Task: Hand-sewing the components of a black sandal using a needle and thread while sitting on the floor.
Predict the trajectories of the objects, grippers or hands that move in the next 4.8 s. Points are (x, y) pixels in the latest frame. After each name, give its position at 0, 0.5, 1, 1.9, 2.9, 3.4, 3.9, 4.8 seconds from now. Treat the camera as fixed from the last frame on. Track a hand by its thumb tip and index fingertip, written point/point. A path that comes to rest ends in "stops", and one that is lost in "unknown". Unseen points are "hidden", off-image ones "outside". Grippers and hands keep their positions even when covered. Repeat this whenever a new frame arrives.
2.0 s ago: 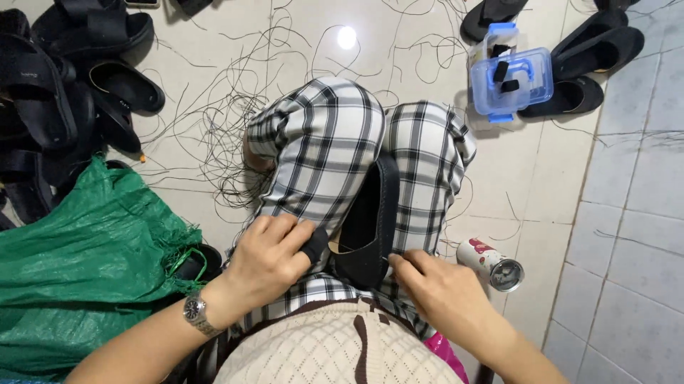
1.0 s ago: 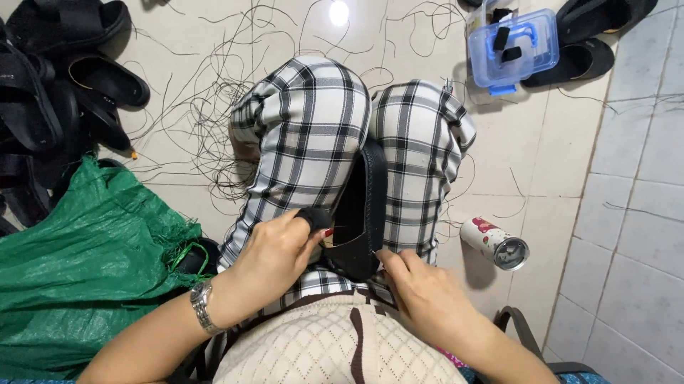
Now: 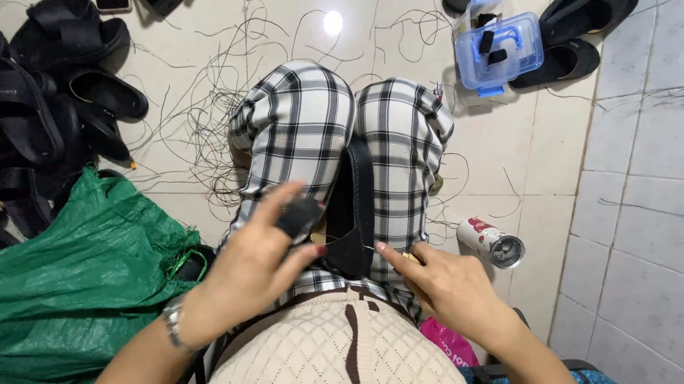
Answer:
wooden-handled sewing awl: (404, 256) (398, 257) (381, 249) (377, 250) (439, 298) (582, 241) (416, 260) (392, 253)
black sewing thread: hidden (339, 242) hidden hidden (389, 272) (481, 225) (386, 243) (286, 220)
left hand: (317, 250)/(308, 229) (341, 247)/(326, 254) (299, 250)/(305, 244) (320, 228)/(313, 235) (308, 235)/(321, 225) (211, 208)/(207, 199) (302, 257)/(282, 265) (215, 226)/(199, 236)
right hand: (408, 272)/(382, 240) (420, 279)/(383, 240) (392, 262)/(384, 244) (378, 267)/(375, 245) (430, 297)/(416, 294) (578, 227)/(550, 205) (424, 263)/(407, 234) (395, 259)/(378, 237)

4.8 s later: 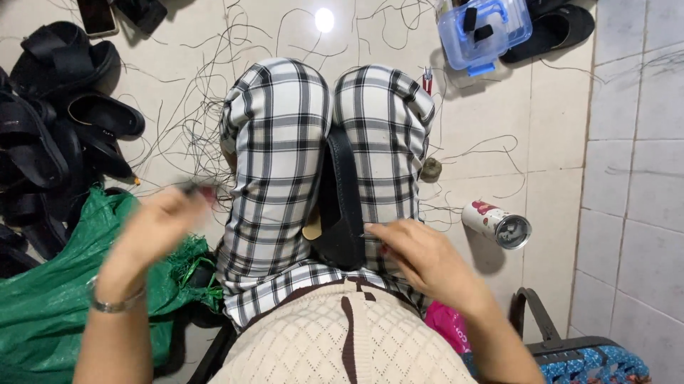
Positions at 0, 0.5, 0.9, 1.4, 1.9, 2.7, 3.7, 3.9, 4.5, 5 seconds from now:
wooden-handled sewing awl: (383, 241) (391, 234) (389, 232) (370, 232) hidden hidden hidden hidden (391, 249) (389, 239)
black sewing thread: (278, 219) hidden hidden hidden hidden (390, 250) (472, 207) (426, 210) (368, 238) (366, 229)
left hand: (209, 230)/(193, 241) (324, 247)/(319, 243) (333, 246)/(328, 242) (329, 245)/(325, 248) (298, 272)/(301, 270) (306, 228)/(316, 219) (161, 187)/(144, 197) (275, 229)/(275, 225) (309, 278)/(317, 262) (251, 262)/(223, 274)
right hand: (387, 247)/(368, 227) (392, 242)/(364, 230) (404, 246)/(370, 229) (383, 256)/(358, 220) (377, 267)/(368, 245) (439, 276)/(427, 253) unknown

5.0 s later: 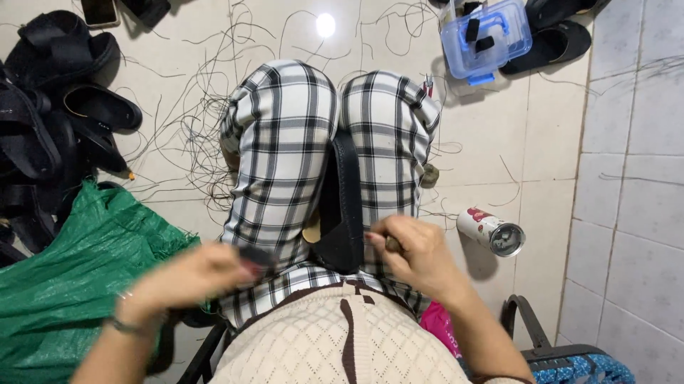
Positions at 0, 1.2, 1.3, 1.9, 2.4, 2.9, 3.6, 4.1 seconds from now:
black sandal: (339, 205) (336, 199) (336, 199) (385, 214) (354, 206) (347, 204) (336, 202) (333, 200)
wooden-handled sewing awl: (389, 243) (381, 235) (375, 236) hidden hidden (376, 236) (367, 239) (360, 236)
left hand: (247, 262)/(218, 274) (334, 243)/(311, 251) (334, 243)/(311, 252) (340, 267)/(342, 255) (292, 273)/(285, 272) (340, 240)/(317, 247) (294, 266)/(303, 260) (294, 223)/(283, 234)
right hand: (374, 240)/(372, 237) (385, 248)/(362, 229) (378, 245)/(356, 231) (407, 218)/(433, 161) (377, 187)/(390, 129) (388, 248)/(373, 238) (369, 254)/(357, 223) (382, 263)/(369, 244)

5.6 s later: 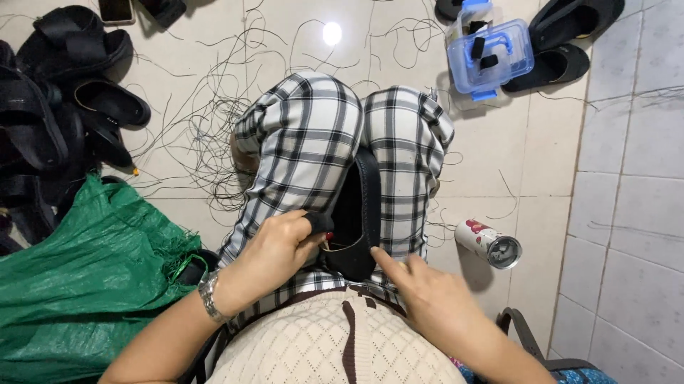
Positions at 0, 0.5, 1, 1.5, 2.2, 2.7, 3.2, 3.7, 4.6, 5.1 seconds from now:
black sandal: (355, 217) (347, 208) (353, 205) (347, 208) stops
wooden-handled sewing awl: (400, 265) (396, 255) (382, 252) (389, 248) (399, 243) (424, 224) (388, 259) (397, 246) (382, 241) (365, 239)
black sewing thread: hidden (370, 247) (373, 234) (437, 225) (370, 235) (386, 219) (359, 245) hidden hidden hidden
left hand: (318, 241)/(314, 244) (300, 224)/(305, 217) (299, 229)/(301, 231) (242, 234)/(239, 232) (317, 255)/(289, 255) (225, 197)/(219, 215) (315, 228)/(324, 247) (303, 224)/(284, 217) (328, 250)/(321, 248) (311, 253)/(323, 244)
right hand: (422, 296)/(388, 250) (380, 264)/(378, 260) (394, 243)/(382, 226) (661, 223)/(669, 196) (375, 235)/(378, 241) (413, 235)/(405, 210) (365, 250)/(369, 253) (394, 252)/(371, 233) (398, 264)/(366, 226) (378, 270)/(369, 239)

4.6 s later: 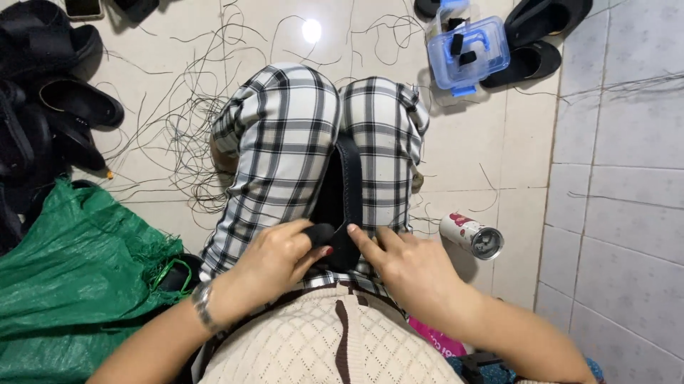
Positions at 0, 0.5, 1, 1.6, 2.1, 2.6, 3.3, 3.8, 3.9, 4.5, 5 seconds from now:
wooden-handled sewing awl: (376, 239) (358, 237) (380, 230) (406, 220) (373, 252) (388, 248) (413, 242) (383, 247) (375, 252) (391, 237) (384, 241)
black sewing thread: hidden hidden (392, 244) (379, 222) (362, 238) (421, 217) (374, 227) (354, 238) (297, 254) hidden hidden
left hand: (321, 249)/(315, 247) (305, 251)/(317, 243) (302, 236)/(309, 231) (300, 224)/(309, 212) (293, 224)/(296, 221) (246, 228)/(242, 232) (292, 315)/(296, 307) (287, 260)/(253, 270) (279, 279)/(249, 294) (318, 253)/(309, 235) (338, 249)/(315, 257)
right hand: (392, 262)/(360, 224) (372, 268)/(362, 237) (427, 279)/(414, 246) (397, 215)/(393, 208) (387, 249)/(379, 242) (628, 215)/(631, 196) (412, 225)/(413, 235) (361, 240)/(368, 242) (356, 241)/(363, 249) (387, 246)/(359, 226) (389, 250)/(366, 230)

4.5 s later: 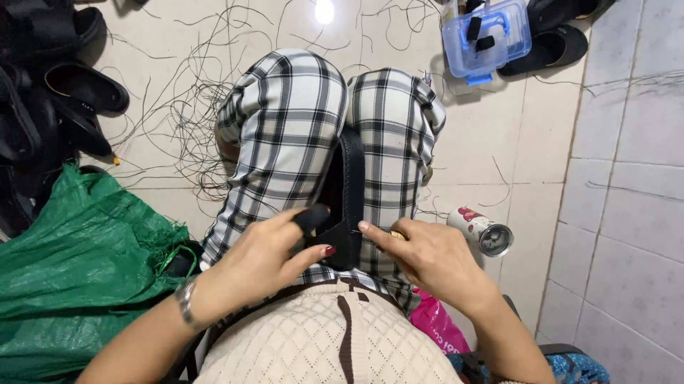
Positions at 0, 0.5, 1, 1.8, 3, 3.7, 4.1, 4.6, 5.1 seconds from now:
black sandal: (341, 201) (344, 197) (345, 195) (377, 214) (344, 215) (339, 199) (336, 204) (340, 196) (345, 205)
wooden-handled sewing awl: (395, 235) (389, 237) (392, 232) hidden (378, 241) (374, 237) (405, 249) (400, 253) (396, 257)
left hand: (319, 249)/(311, 230) (340, 245)/(317, 252) (341, 242)/(314, 250) (288, 247)/(301, 230) (349, 201)/(328, 187) (274, 237)/(268, 237) (285, 253)/(283, 249) (303, 223)/(305, 217) (316, 234)/(316, 233)
right hand: (391, 243)/(363, 222) (393, 247)/(370, 226) (394, 242)/(370, 224) (406, 210)/(425, 159) (391, 256)/(379, 236) (380, 250)/(374, 215) (343, 165)/(344, 127) (360, 245)/(363, 235) (443, 294)/(402, 246)

